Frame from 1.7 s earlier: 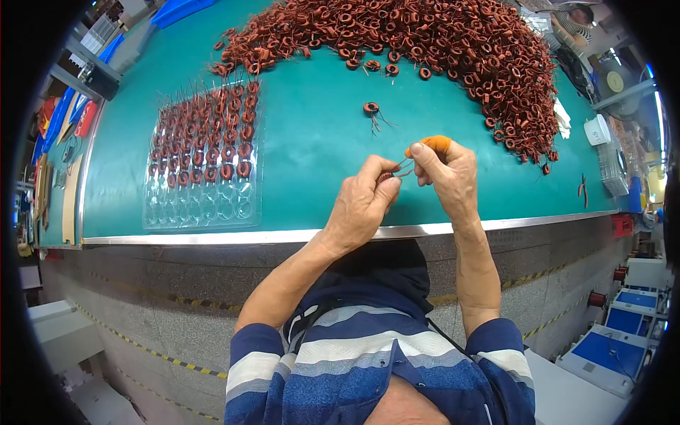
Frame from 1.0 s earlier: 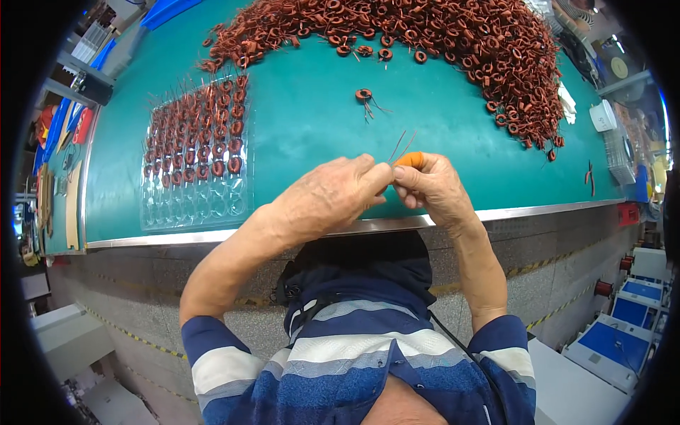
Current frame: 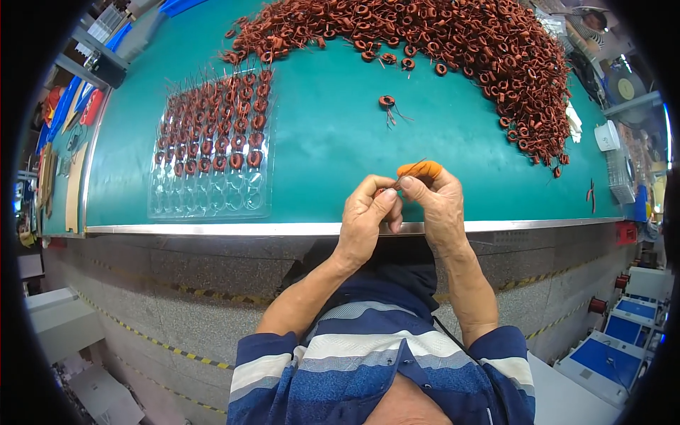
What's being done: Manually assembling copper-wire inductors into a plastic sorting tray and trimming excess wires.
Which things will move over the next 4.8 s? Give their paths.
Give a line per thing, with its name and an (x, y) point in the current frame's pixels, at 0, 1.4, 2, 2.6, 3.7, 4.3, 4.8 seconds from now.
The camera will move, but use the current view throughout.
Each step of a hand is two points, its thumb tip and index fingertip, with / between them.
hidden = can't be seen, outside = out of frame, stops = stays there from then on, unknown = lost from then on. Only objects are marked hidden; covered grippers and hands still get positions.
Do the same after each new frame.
copper-wire ring inductor: (382, 193) (383, 195) (381, 201) (345, 196) (167, 162) hidden hidden
copper-wire ring inductor: (387, 102) (387, 102) (387, 102) (387, 102) (390, 95) (383, 182) (396, 181)
left hand: (391, 190)/(398, 189) (392, 201)/(389, 187) (388, 205)/(390, 194) (349, 197)/(350, 190) (163, 165)/(158, 159) (383, 179)/(382, 172) (393, 175)/(398, 176)
right hand: (405, 179)/(402, 170) (409, 190)/(412, 180) (400, 189)/(403, 181) (428, 164)/(425, 154) (393, 119)/(389, 103) (403, 185)/(406, 149) (409, 198)/(417, 193)

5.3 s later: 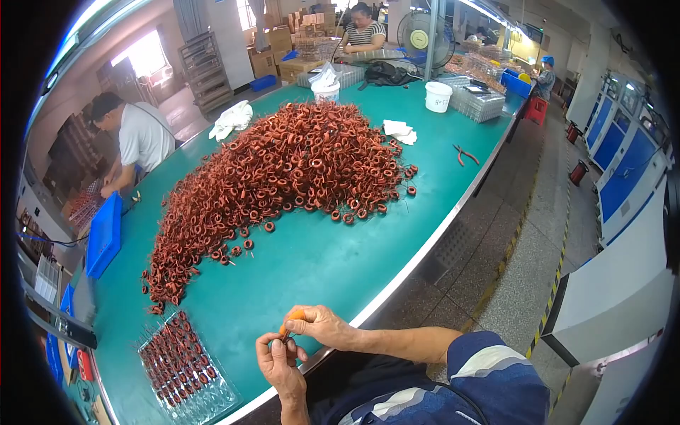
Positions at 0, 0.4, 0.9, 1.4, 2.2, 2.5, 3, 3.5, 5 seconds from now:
copper-wire ring inductor: (283, 340) (291, 337) (301, 341) (286, 345) (291, 355) (281, 349) (282, 354) (283, 361) (165, 404)
left hand: (277, 339)/(279, 336) (297, 336)/(293, 327) (297, 338)/(308, 337) (286, 342)/(291, 336) (304, 368)/(296, 354) (294, 352)/(280, 345) (285, 351)/(279, 342) (286, 357)/(282, 352) (163, 408)/(162, 406)
right hand: (288, 327)/(283, 329) (304, 323)/(302, 321) (302, 322)/(301, 324) (304, 316)/(298, 319) (294, 342)/(303, 353) (289, 343)/(297, 342) (287, 345)/(275, 331) (287, 331)/(284, 342) (295, 303)/(286, 293)

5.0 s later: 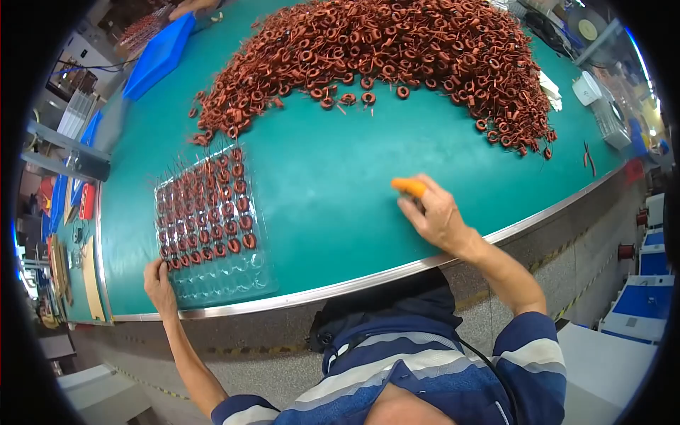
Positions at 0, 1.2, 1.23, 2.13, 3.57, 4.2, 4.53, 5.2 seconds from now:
copper-wire ring inductor: hidden hidden hidden (375, 115) (365, 130) (358, 120) (368, 124) (376, 129)
left hand: (160, 266)/(160, 262) (367, 149)/(351, 125) (373, 143)/(357, 120) (380, 118)/(372, 107) (376, 124)/(377, 126) (370, 120)/(366, 108) (378, 127)/(376, 116) (372, 119)/(382, 129)
right hand: (404, 197)/(399, 181) (386, 101)/(386, 99) (384, 101)/(384, 99) (422, 79)/(421, 78) (388, 113)/(393, 111) (391, 103)/(389, 114) (403, 95)/(397, 112) (397, 102)/(398, 111)

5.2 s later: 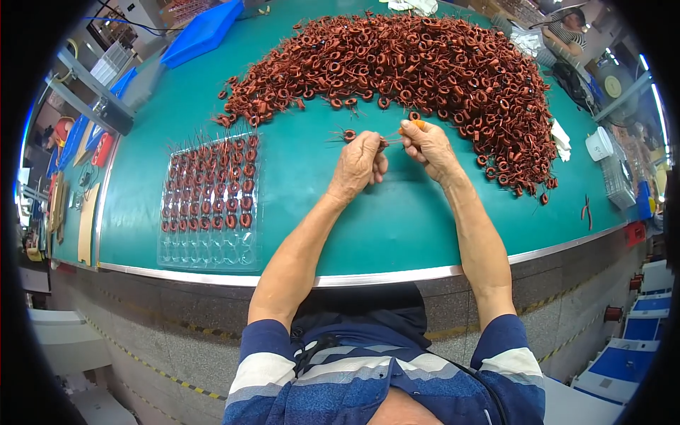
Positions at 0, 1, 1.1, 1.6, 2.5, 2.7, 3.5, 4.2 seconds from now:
copper-wire ring inductor: (380, 143) (375, 141) (373, 142) (366, 138) (376, 139) (377, 142) (218, 184) (165, 238)
left hand: (377, 133)/(387, 145) (380, 140)/(386, 141) (379, 140)/(385, 142) (373, 136)/(377, 135) (377, 134)/(381, 131) (374, 133)/(380, 132) (225, 186)/(223, 181) (163, 234)/(163, 231)
right hand: (404, 123)/(404, 131) (395, 127)/(394, 130) (395, 128)/(395, 130) (410, 115)/(410, 123) (395, 129)/(396, 138) (392, 127)/(390, 127) (410, 141)/(406, 125) (416, 136)/(412, 126)

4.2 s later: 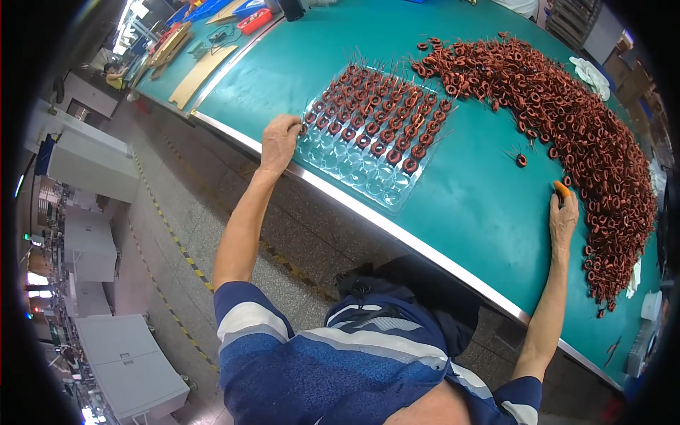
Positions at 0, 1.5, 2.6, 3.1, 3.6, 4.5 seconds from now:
copper-wire ring inductor: (566, 181) (517, 172) (514, 182) (514, 182) (515, 183) (514, 178)
left hand: (302, 124)/(303, 122) (524, 168)/(521, 166) (520, 167)/(521, 180) (522, 169)/(521, 178) (521, 173)/(519, 181) (520, 170)/(521, 172)
right hand: (558, 196)/(560, 186) (529, 181)/(543, 156) (533, 179)/(528, 176) stops

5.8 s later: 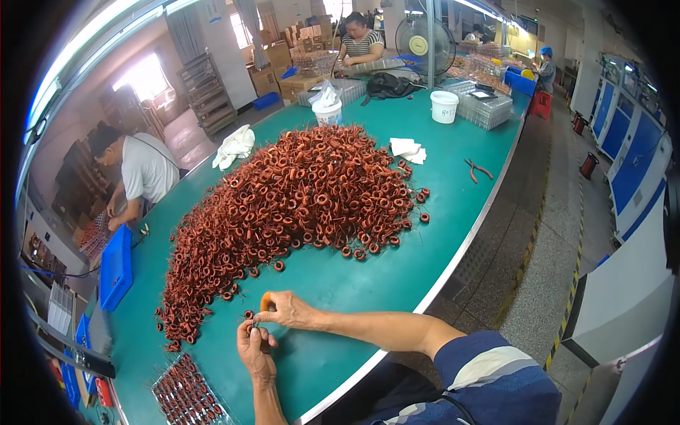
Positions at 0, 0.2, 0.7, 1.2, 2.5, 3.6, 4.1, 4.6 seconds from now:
copper-wire ring inductor: (255, 329) (257, 331) (264, 329) (259, 330) (274, 336) (258, 321) (268, 325) outside
left hand: (255, 328)/(253, 321) (253, 328)/(254, 322) (258, 327)/(267, 324) (258, 326)/(264, 325) (282, 340)/(272, 335) (257, 320)/(258, 316) (267, 329)/(267, 326) outside
right hand: (257, 316)/(265, 311) (257, 322)/(256, 311) (261, 316)/(269, 321) (259, 318)/(264, 317) (270, 327)/(278, 329) (259, 307)/(254, 307) (265, 312)/(265, 315) (272, 292)/(271, 290)

